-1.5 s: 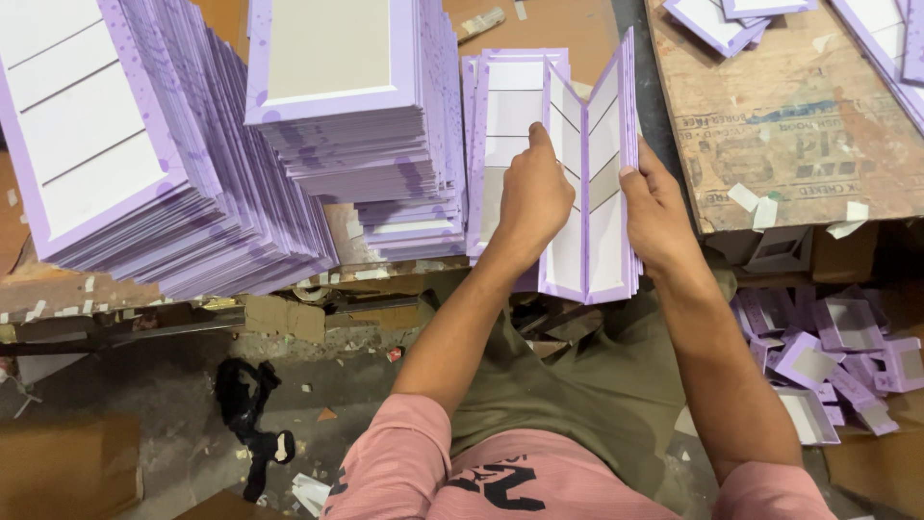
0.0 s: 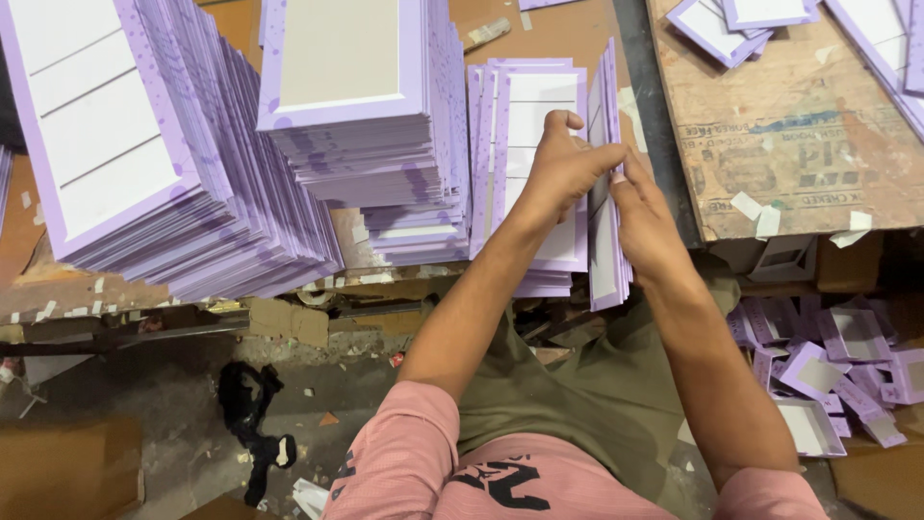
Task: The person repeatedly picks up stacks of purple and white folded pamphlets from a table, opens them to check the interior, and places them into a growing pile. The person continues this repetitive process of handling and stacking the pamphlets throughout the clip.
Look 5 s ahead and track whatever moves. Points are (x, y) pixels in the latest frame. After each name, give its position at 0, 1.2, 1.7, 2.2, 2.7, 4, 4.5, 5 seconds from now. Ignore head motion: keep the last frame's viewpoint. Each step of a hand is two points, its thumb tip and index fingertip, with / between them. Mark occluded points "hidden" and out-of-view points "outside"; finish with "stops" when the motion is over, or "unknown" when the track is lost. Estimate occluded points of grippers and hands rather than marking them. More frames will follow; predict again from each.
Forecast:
thin bundle of purple and white pamphlets: (608, 176) (586, 188) (630, 180) (635, 201) (634, 187) (641, 179) stops
purple and white pamphlet with grey band: hidden hidden (598, 180) (531, 153) (514, 170) (514, 170) hidden hidden
purple pamphlet with white panels: hidden hidden hidden hidden hidden (593, 188) (541, 177) (542, 177)
left hand: (620, 150)/(578, 121) (565, 166)/(554, 148) (610, 265)/(588, 196) (573, 206)/(559, 157) (635, 234)/(623, 201) (581, 208)/(569, 175) (577, 204)/(566, 162) (652, 237)/(637, 206)
right hand: (619, 177)/(608, 147) (578, 190)/(589, 149) (634, 191)/(629, 149) (643, 210)/(630, 179) (647, 184)/(641, 152) (646, 183)/(646, 147) (664, 178)/(653, 152) (662, 181)/(650, 156)

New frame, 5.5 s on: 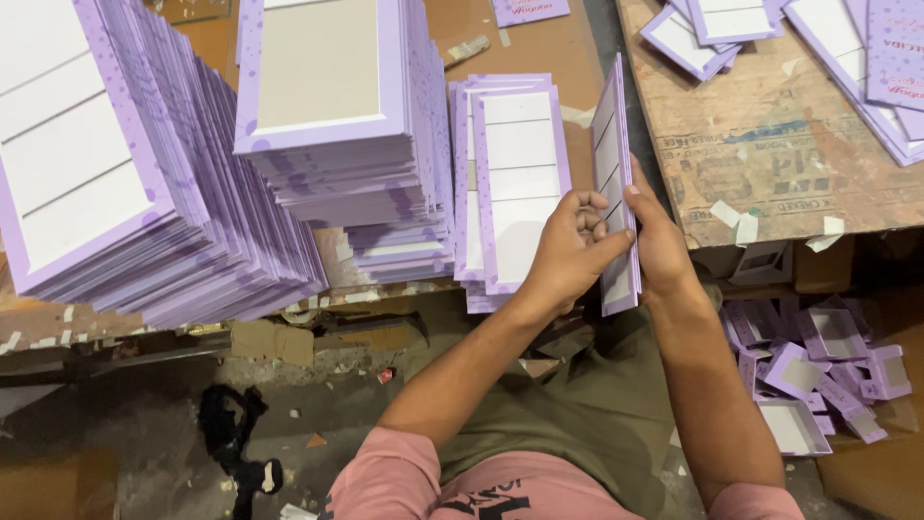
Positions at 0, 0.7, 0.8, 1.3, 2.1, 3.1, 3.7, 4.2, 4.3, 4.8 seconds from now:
thick stack of purple and white pamphlets: (510, 188) (510, 188) (510, 188) (510, 188) (510, 188) (510, 188) (529, 187) (543, 205) (544, 208) (608, 176)
thin bundle of purple and white pamphlets: (616, 185) (621, 184) (621, 185) (624, 183) (622, 186) (591, 166) hidden hidden hidden hidden
purple pamphlet with white panels: hidden (603, 178) (601, 179) (600, 185) (516, 195) hidden hidden hidden hidden hidden
left hand: (626, 238)/(606, 210) (620, 230)/(610, 213) (621, 229)/(612, 214) (608, 222)/(599, 208) (607, 211)/(570, 150) (489, 238)/(479, 194) (505, 278)/(464, 256) (525, 285)/(524, 277) (541, 280)/(540, 273) (580, 315)/(554, 263)
right hand: (632, 191)/(621, 158) (633, 194)/(619, 165) (628, 196)/(616, 168) (637, 193)/(615, 167) (626, 195)/(610, 174) (617, 191)/(610, 181) (541, 181)/(545, 195) (559, 202)/(572, 207) (562, 207)/(572, 211) (615, 205)/(613, 169)

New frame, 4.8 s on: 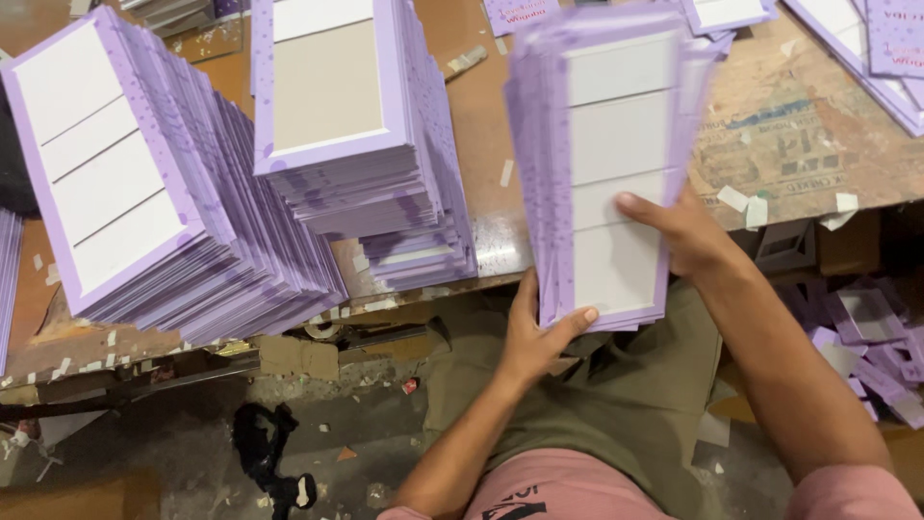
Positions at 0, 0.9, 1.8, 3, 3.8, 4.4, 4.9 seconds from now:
thick stack of purple and white pamphlets: (609, 170) (682, 111) (633, 107) (601, 109) (636, 96) (651, 88) (631, 90)
left hand: (592, 310)/(564, 260) (637, 184)/(585, 107) (604, 189)/(572, 141) (591, 202)/(575, 169) (605, 186)/(573, 146) (618, 185)/(584, 129) (603, 184)/(570, 144)
right hand: (620, 199)/(617, 164) (627, 175)/(655, 112) (593, 195)/(605, 163) (582, 198)/(605, 157) (597, 188)/(613, 154) (610, 178)/(621, 153) (597, 181)/(613, 149)

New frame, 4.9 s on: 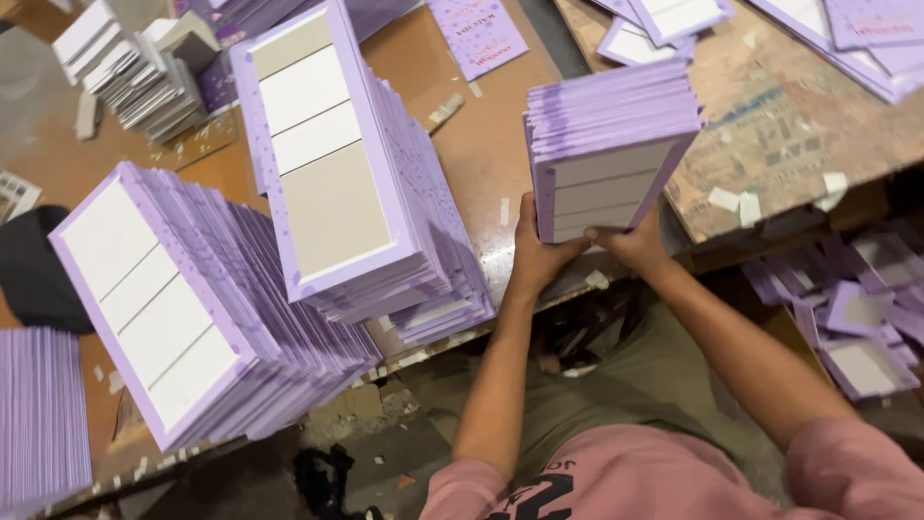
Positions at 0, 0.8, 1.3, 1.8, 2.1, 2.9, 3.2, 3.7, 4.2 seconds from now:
thick stack of purple and white pamphlets: (606, 153) (623, 164) (624, 166) (636, 183) (635, 190) (632, 181) (634, 197) (696, 137) (346, 334)
left hand: (595, 234)/(556, 197) (588, 242)/(547, 201) (598, 233)/(555, 173) (625, 228)/(564, 167) (623, 241)/(567, 183) (615, 248)/(567, 206) (615, 247)/(567, 202) (655, 277)/(579, 229) (377, 458)/(328, 371)
right hand: (589, 230)/(599, 195) (598, 235)/(611, 209) (621, 232)/(628, 195) (621, 222)/(625, 194) (618, 228)/(621, 191) (622, 228)/(618, 204) (621, 228)/(619, 208) (701, 213)/(673, 202) (646, 270)/(620, 238)

